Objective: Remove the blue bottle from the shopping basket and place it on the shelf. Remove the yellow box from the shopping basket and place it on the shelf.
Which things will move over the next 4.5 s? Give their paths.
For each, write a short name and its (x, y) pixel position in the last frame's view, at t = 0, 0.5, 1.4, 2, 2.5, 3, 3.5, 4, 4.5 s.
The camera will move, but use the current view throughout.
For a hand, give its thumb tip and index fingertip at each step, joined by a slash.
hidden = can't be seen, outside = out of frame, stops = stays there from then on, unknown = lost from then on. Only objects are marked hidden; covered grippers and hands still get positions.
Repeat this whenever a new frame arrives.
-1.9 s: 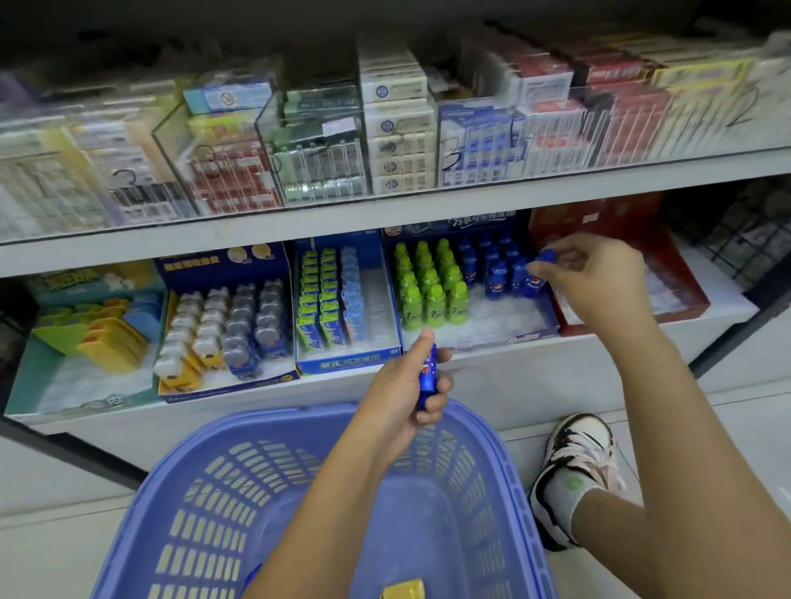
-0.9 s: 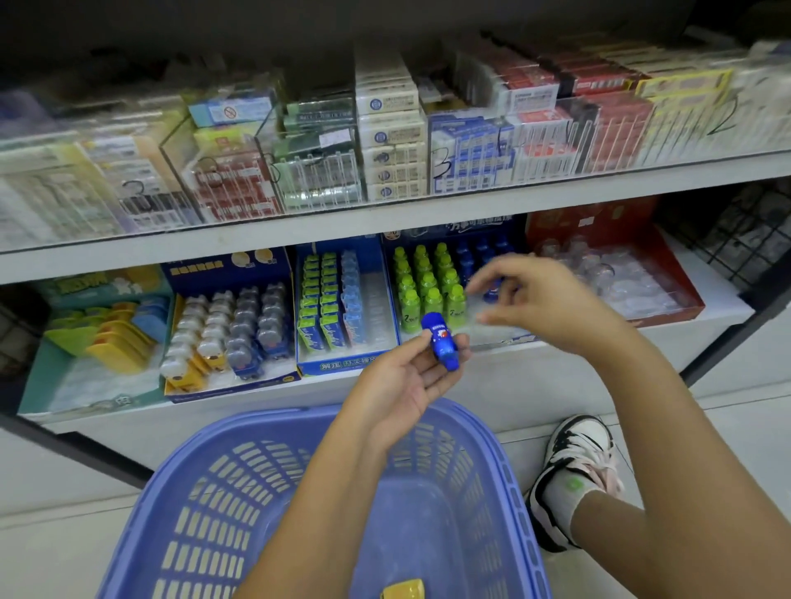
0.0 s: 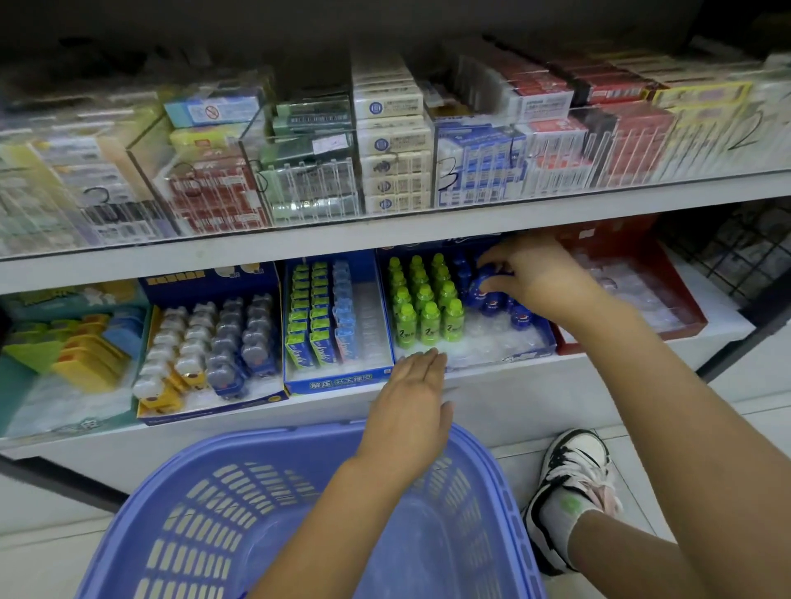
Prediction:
blue bottle-shaped eraser: (481, 285) (471, 293) stops
yellow eraser case: outside outside outside (379, 566) (279, 450) (172, 383) (62, 363) (67, 390) (65, 395)
yellow eraser case: hidden hidden outside outside (236, 488) (76, 459) (11, 469) (16, 473) outside
left hand: (449, 390)/(443, 338) (449, 392)/(443, 339) outside outside (247, 474)/(263, 474) (92, 433)/(114, 435) (31, 460)/(45, 445) (23, 470)/(32, 469) (25, 469)/outside
right hand: (481, 280)/(477, 257) (463, 295)/(461, 276) outside/(394, 583) (380, 579)/(385, 548) (265, 481)/(269, 434) (159, 388)/(165, 377) (61, 361)/(61, 335) (62, 392)/(55, 365) (45, 389)/(55, 366)

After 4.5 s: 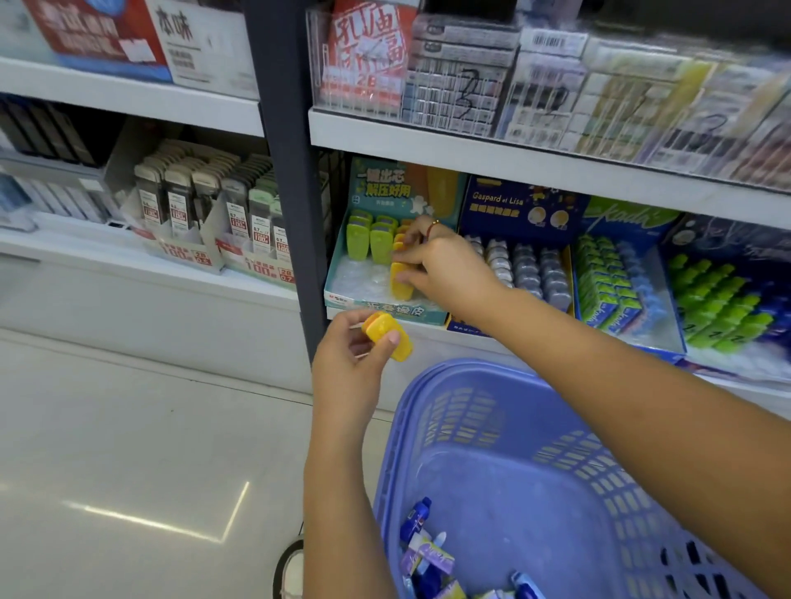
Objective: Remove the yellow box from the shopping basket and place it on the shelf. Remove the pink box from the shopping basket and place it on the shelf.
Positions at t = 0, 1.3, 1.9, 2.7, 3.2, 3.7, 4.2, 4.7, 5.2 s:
yellow eraser case: (388, 336) (389, 288) (401, 289) stops
pink-purple and yellow eraser box: hidden hidden hidden outside (514, 555) (511, 508) (733, 326) (668, 246) (648, 252)
pink-purple and yellow eraser box: hidden hidden hidden (472, 571) (481, 513) (489, 471) (639, 376) (656, 342) (652, 333)
left hand: (396, 329)/(384, 316) (392, 326)/(377, 285) (395, 328)/(377, 285) (458, 400)/(465, 410) (429, 534)/(427, 520) (477, 487)/(470, 488) (606, 380)/(607, 378) (622, 357)/(636, 349) (628, 353)/(638, 340)
right hand: (397, 270)/(394, 253) (391, 292)/(385, 275) (402, 274)/(410, 271) (483, 396)/(476, 385) outside/(487, 598) (513, 506)/(509, 501) (712, 315)/(719, 300) (661, 236)/(654, 246) (642, 250)/(633, 248)

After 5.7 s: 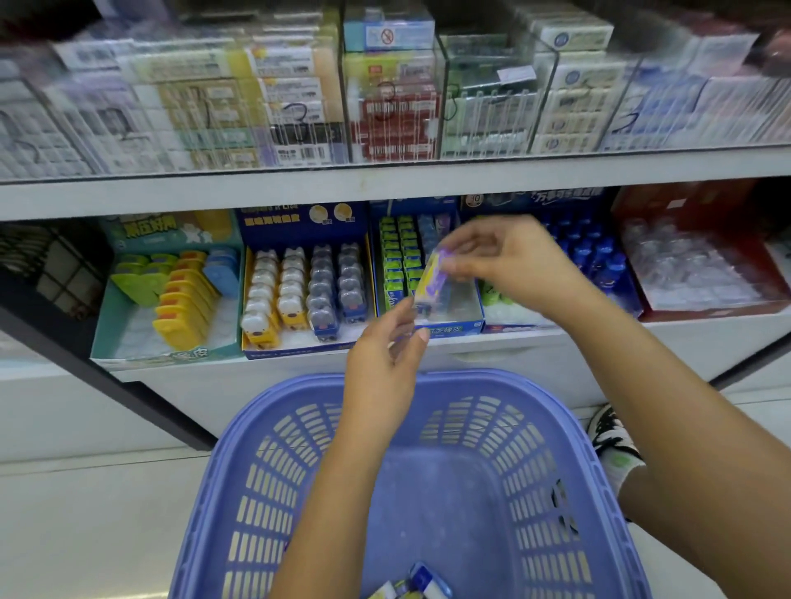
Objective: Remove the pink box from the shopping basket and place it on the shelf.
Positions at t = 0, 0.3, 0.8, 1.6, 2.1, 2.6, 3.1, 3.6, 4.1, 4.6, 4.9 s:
pink-purple and yellow eraser box: (431, 279) (452, 228) (447, 233) stops
pink-purple and yellow eraser box: outside outside outside outside (395, 594) (410, 425) (487, 245) (455, 232) (448, 244) stops
pink-purple and yellow eraser box: hidden hidden hidden hidden hidden (388, 450) (411, 325) (396, 337) (403, 335) (411, 312) (477, 241)
left hand: (422, 328)/(419, 297) (433, 353)/(423, 298) (434, 354)/(426, 301) outside outside/(359, 597) (395, 449)/(394, 455) (410, 324)/(427, 350) (385, 311)/(427, 333) (400, 332)/(417, 330) (416, 318)/(412, 304) (440, 348)/(428, 306)
right hand: (442, 268)/(440, 253) (460, 221)/(456, 223) (452, 222)/(448, 226) (422, 576)/(403, 550) (396, 583)/(393, 567) (409, 411)/(405, 412) (481, 250)/(479, 230) (455, 225)/(447, 219) (446, 236)/(438, 225) (427, 313)/(430, 302) (489, 241)/(492, 229)

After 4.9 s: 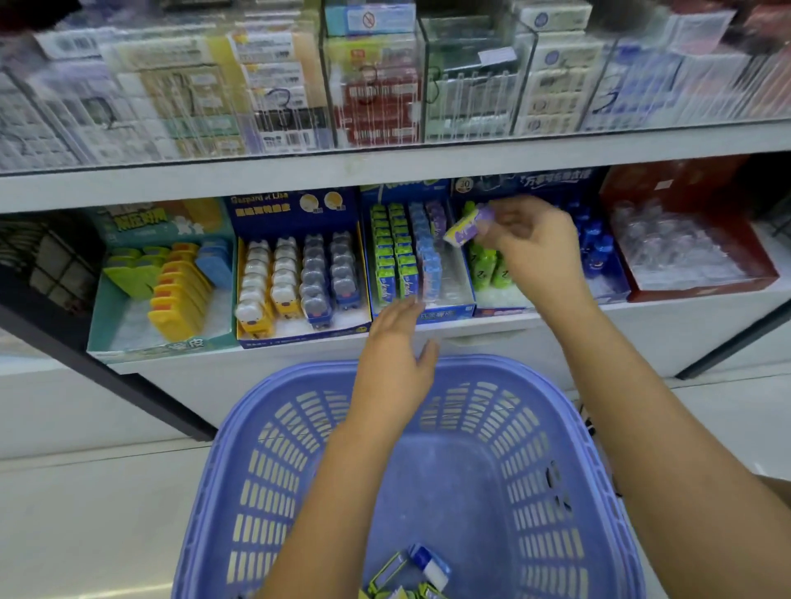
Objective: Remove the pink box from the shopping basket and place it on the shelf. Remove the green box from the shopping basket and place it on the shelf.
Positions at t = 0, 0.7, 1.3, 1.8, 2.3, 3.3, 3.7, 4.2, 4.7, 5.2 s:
pink-purple and yellow eraser box: (467, 226) (442, 237) stops
lime green eraser case: (388, 569) (388, 569) (388, 569) (388, 532) (425, 460) (133, 280) (120, 292) stops
lime green eraser case: hidden hidden hidden hidden hidden (90, 388) (82, 407) (74, 391) (46, 343) (125, 279)
left hand: (432, 332)/(420, 291) (430, 339)/(424, 294) (336, 573)/(338, 557) (346, 566)/(352, 559) (350, 588)/(345, 588) (86, 378)/(108, 382) (77, 402)/(95, 393) (67, 386)/(84, 379) (45, 350)/(57, 329) (176, 348)/(161, 322)
right hand: (478, 225)/(480, 213) (443, 225)/(441, 221) (410, 550)/(387, 521) (402, 524)/(401, 522) (435, 456)/(431, 458) (147, 278)/(146, 246) (135, 282)/(123, 269) (134, 276)/(145, 266) (71, 371)/(82, 349) (112, 262)/(113, 242)

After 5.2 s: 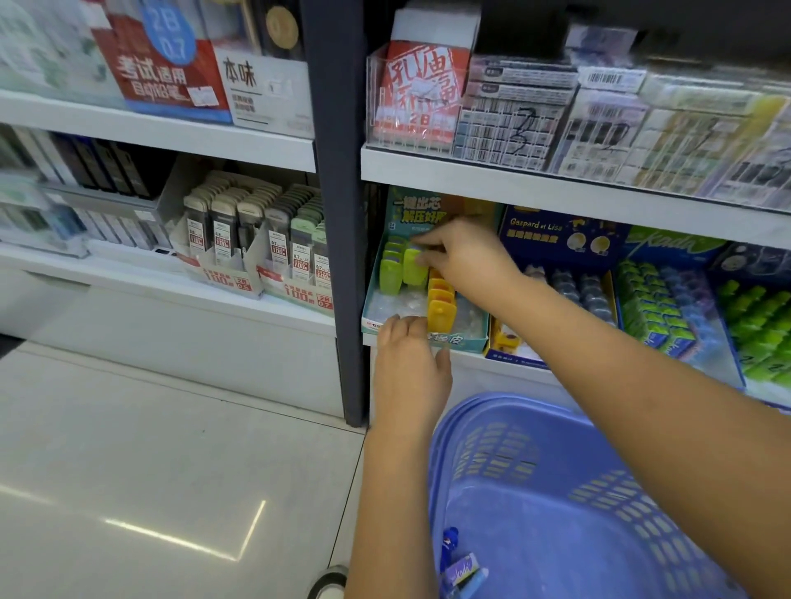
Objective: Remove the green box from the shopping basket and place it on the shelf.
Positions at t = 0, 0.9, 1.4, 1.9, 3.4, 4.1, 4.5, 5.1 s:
lime green eraser case: outside outside outside hidden outside (577, 478) (534, 343) (413, 290)
lime green eraser case: outside outside outside hidden (554, 572) (533, 479) (467, 416) (400, 386)
left hand: (442, 338)/(424, 311) (432, 334)/(418, 302) (526, 550)/(515, 547) outside (575, 573)/(564, 567) (566, 468)/(569, 476) (485, 376)/(488, 395) (410, 379)/(415, 370)
right hand: (417, 248)/(412, 231) (419, 265)/(429, 269) (564, 583)/(544, 566) outside outside (587, 478)/(579, 478) (543, 339)/(541, 321) (412, 280)/(411, 262)

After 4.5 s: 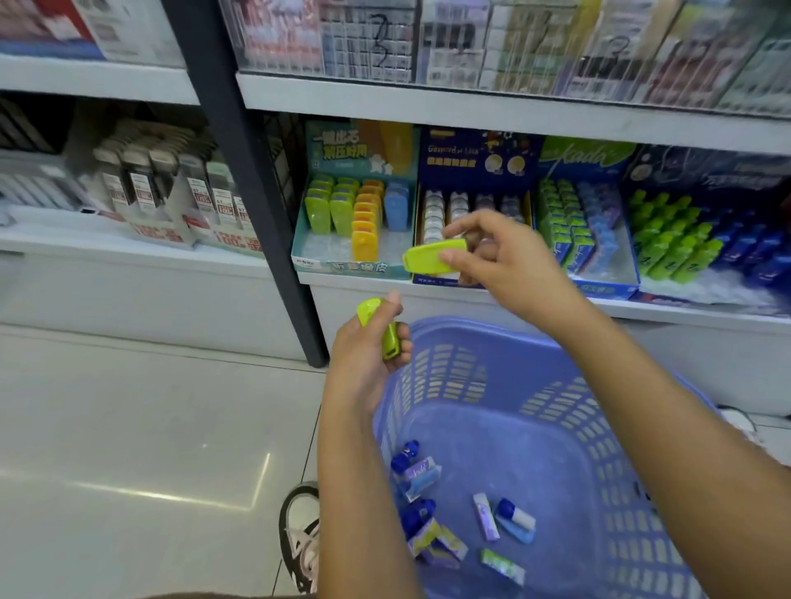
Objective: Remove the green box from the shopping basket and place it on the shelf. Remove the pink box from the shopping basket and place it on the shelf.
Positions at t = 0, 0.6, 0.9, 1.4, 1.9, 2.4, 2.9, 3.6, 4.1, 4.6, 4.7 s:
lime green eraser case: (434, 257) (340, 225) stops
lime green eraser case: (379, 329) (322, 311) (311, 295) (315, 210) (314, 222) stops
pink-purple and yellow eraser box: (486, 516) (486, 516) (486, 516) (486, 516) (486, 516) (486, 516) (486, 516) (491, 478) (526, 376) (674, 229) (661, 217)
pink-purple and yellow eraser box: (419, 469) (419, 469) (419, 469) (419, 469) (419, 469) (419, 469) (423, 471) (429, 473) (461, 372) (565, 286) (568, 291)
left hand: (398, 293)/(403, 310) (336, 305)/(339, 297) (326, 294)/(316, 282) (312, 251)/(298, 228) (333, 281)/(318, 249) (340, 276)/(350, 274) (433, 438)/(429, 428) (434, 462)/(420, 457) (457, 368)/(460, 374) (560, 298)/(564, 286) (565, 303)/(564, 290)
right hand: (442, 252)/(440, 236) (337, 216)/(337, 199) (331, 209)/(349, 202) (315, 206)/(315, 190) (311, 209)/(319, 199) (327, 222)/(325, 198) (486, 471)/(492, 460) (472, 456)/(489, 457) (510, 378)/(494, 374) (667, 227)/(674, 215) (657, 214)/(660, 203)

